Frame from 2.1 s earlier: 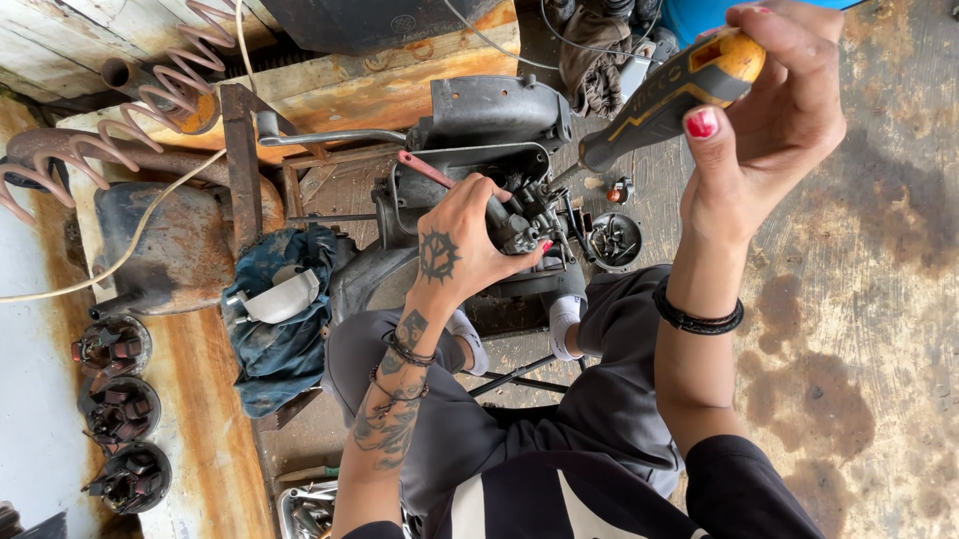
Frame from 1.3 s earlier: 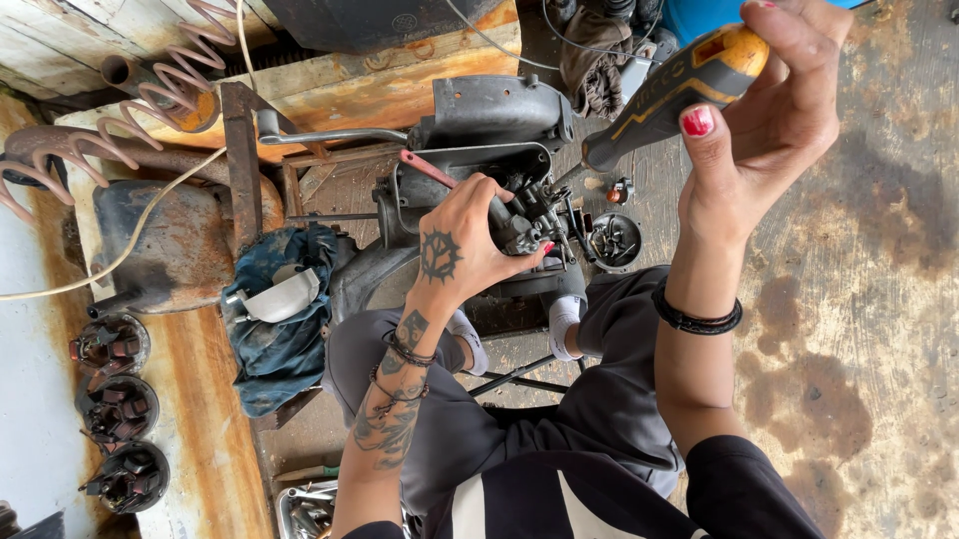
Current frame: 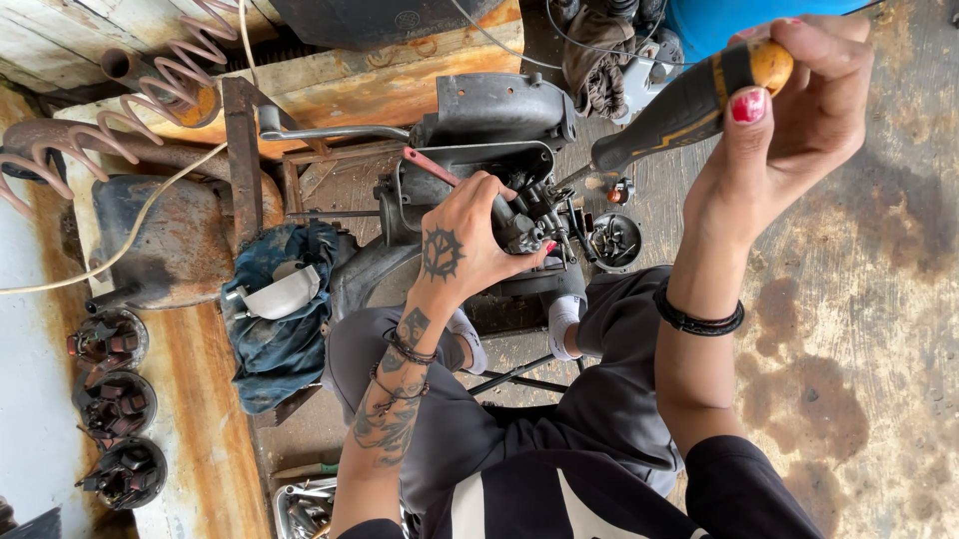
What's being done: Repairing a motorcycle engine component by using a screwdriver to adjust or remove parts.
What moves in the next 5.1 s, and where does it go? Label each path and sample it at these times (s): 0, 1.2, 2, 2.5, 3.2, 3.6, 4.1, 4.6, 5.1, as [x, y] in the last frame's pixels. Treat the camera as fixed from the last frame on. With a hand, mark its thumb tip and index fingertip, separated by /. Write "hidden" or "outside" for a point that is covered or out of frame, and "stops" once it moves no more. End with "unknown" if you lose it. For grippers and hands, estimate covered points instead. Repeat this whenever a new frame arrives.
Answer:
right hand: [759, 110]/[776, 38] [764, 107]/[775, 57] [753, 118]/[778, 75] [762, 115]/[766, 68] [755, 130]/[763, 65] [770, 112]/[773, 67] [757, 117]/[777, 61] [764, 121]/[773, 71] [749, 124]/[762, 68]

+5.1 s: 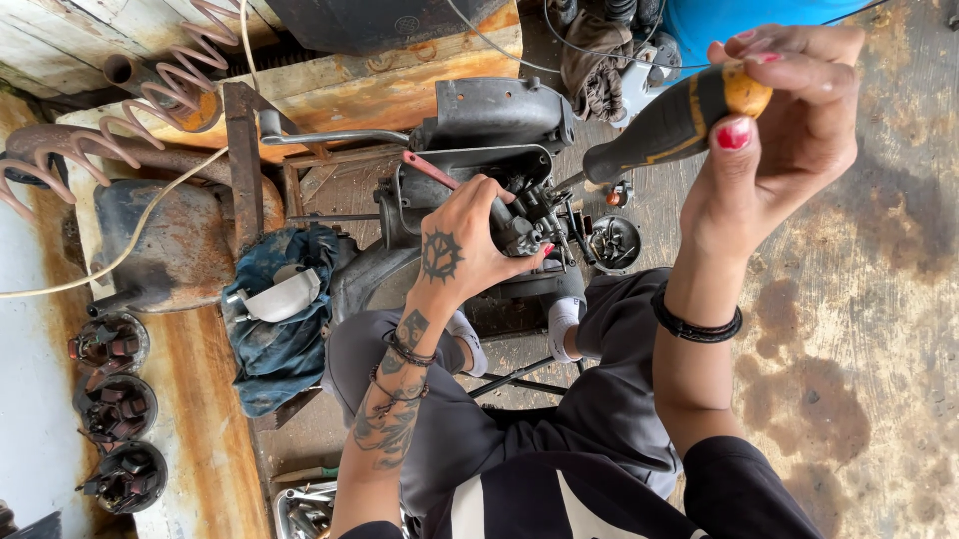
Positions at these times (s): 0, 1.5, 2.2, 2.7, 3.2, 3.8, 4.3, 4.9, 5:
black and yellow screwdriver: [659, 133] [666, 137] [658, 139] [660, 141] [663, 140] [671, 136] [674, 155] [664, 141] [665, 141]
right hand: [740, 127]/[753, 72] [757, 132]/[760, 93] [724, 149]/[759, 94] [742, 140]/[755, 95] [746, 138]/[753, 83] [775, 114]/[772, 71] [779, 136]/[786, 92] [797, 118]/[755, 84] [800, 114]/[753, 95]

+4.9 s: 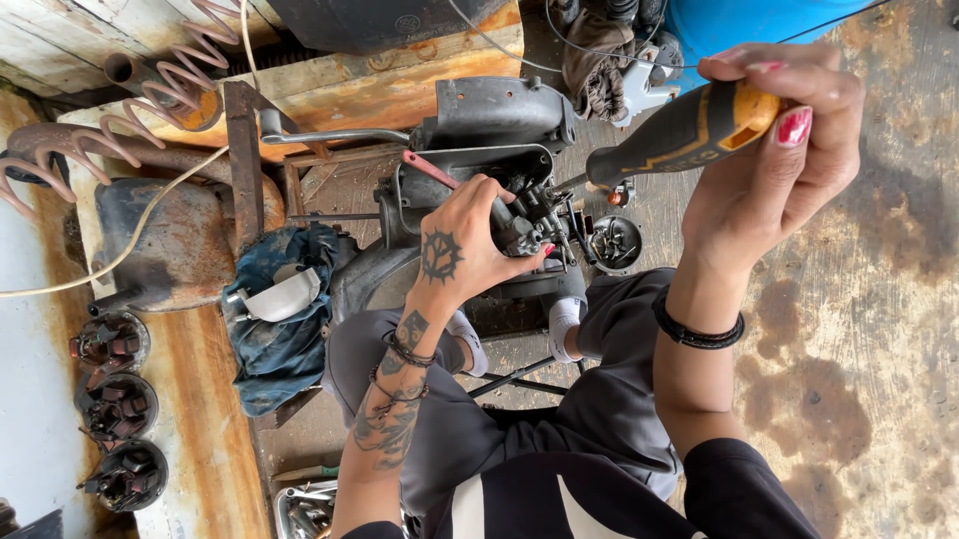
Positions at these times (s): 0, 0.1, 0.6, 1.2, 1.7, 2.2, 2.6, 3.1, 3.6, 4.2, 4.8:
black and yellow screwdriver: [665, 141] [666, 140] [671, 132] [668, 128] [672, 130] [676, 145] [675, 131] [684, 139] [685, 157] stops
right hand: [799, 118]/[757, 84] [803, 114]/[755, 95] [774, 122]/[776, 76] [765, 125]/[767, 78] [781, 114]/[783, 90] [761, 136]/[760, 86] [764, 120]/[768, 59] [814, 123]/[777, 101] [745, 129]/[789, 117] [770, 113]/[806, 87] [758, 105]/[809, 81]

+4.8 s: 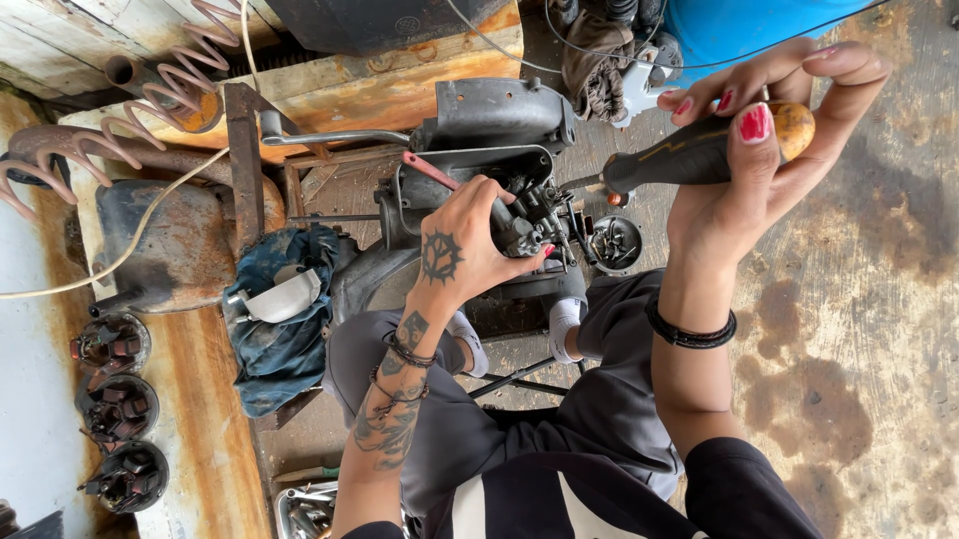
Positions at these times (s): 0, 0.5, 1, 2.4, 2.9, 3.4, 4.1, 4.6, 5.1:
black and yellow screwdriver: [686, 156] [680, 162] [633, 146] [524, 215] [529, 216] [532, 215] [528, 215] [535, 212] [535, 211]
grey metal carburetor: [527, 220] [529, 220] [528, 221] [505, 236] [509, 238] stops
left hand: [551, 246]/[504, 209] [552, 246]/[505, 208] [551, 246]/[504, 208] [550, 248]/[527, 181] stops
right hand: [754, 106]/[805, 83] [760, 136]/[777, 114] [699, 119]/[681, 95] [579, 191]/[567, 159] [567, 213]/[569, 199] [566, 214]/[565, 197] [561, 214]/[563, 202] [553, 187]/[563, 187] [586, 186]/[583, 179]

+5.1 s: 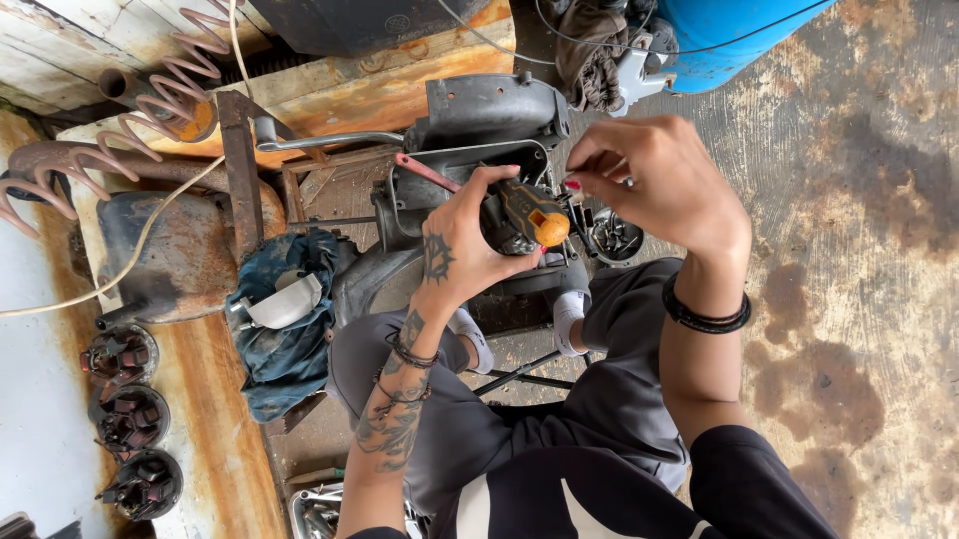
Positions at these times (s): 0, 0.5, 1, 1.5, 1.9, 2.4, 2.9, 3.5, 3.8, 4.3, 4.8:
black and yellow screwdriver: [527, 208] [522, 208] [532, 221] [417, 221] [392, 220] [406, 175] [453, 205] [512, 320] [510, 335] [648, 388] [580, 373]
grey metal carburetor: [506, 231] [505, 230] [510, 242] [490, 239] [467, 244] [464, 225] [512, 225] [566, 326] [553, 354] [532, 340] [521, 343]
small screw: [628, 183] hidden hidden hidden [692, 228] hidden hidden hidden hidden hidden hidden
left hand: [540, 245]/[517, 172] [546, 244]/[515, 176] [556, 253]/[526, 184] [477, 237]/[451, 180] [469, 232]/[446, 164] [529, 170]/[511, 119] [574, 211]/[541, 142] [567, 352]/[531, 273] [562, 375]/[488, 262] [546, 353]/[545, 306] [539, 354]/[535, 305]
right hand: [578, 181]/[575, 174] [528, 120]/[542, 137] [577, 117]/[555, 113] [710, 127]/[718, 118] [698, 208]/[697, 205] [634, 235]/[633, 230] [649, 211]/[646, 207] [563, 258]/[525, 270] [542, 285]/[527, 285] [640, 365]/[627, 362] [570, 367]/[566, 377]

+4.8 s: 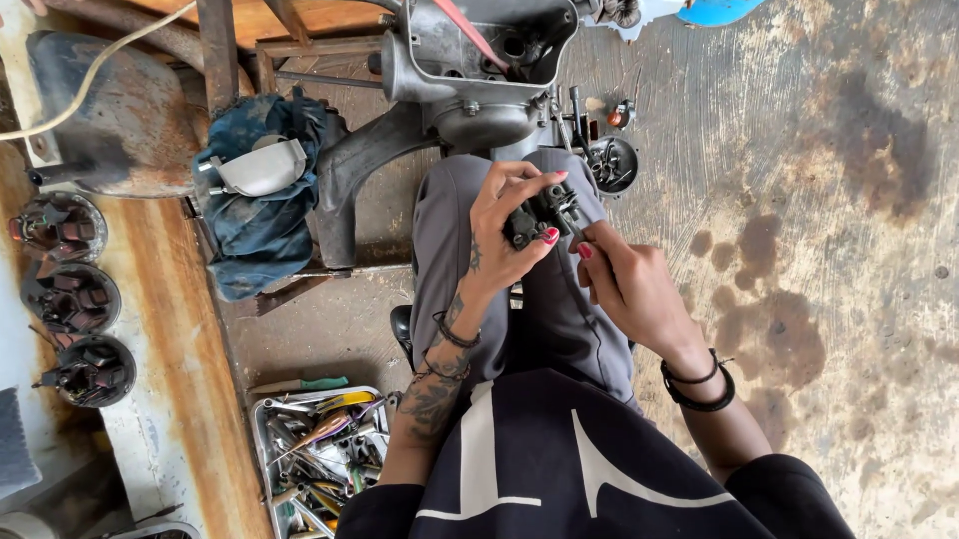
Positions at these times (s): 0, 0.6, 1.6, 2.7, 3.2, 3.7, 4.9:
black and yellow screwdriver: [596, 255] [591, 250] [610, 222] [710, 190] [715, 202] [681, 251] [698, 252]
choke plunger with spring: [571, 220] [574, 221] [576, 209] [621, 190] [642, 200] [679, 212] [626, 241]
right hand: [587, 248]/[580, 260] [583, 245]/[582, 255] [559, 223]/[573, 193] [651, 189]/[652, 170] [676, 209]/[715, 179] [699, 193]/[687, 196] [645, 260]/[664, 240]

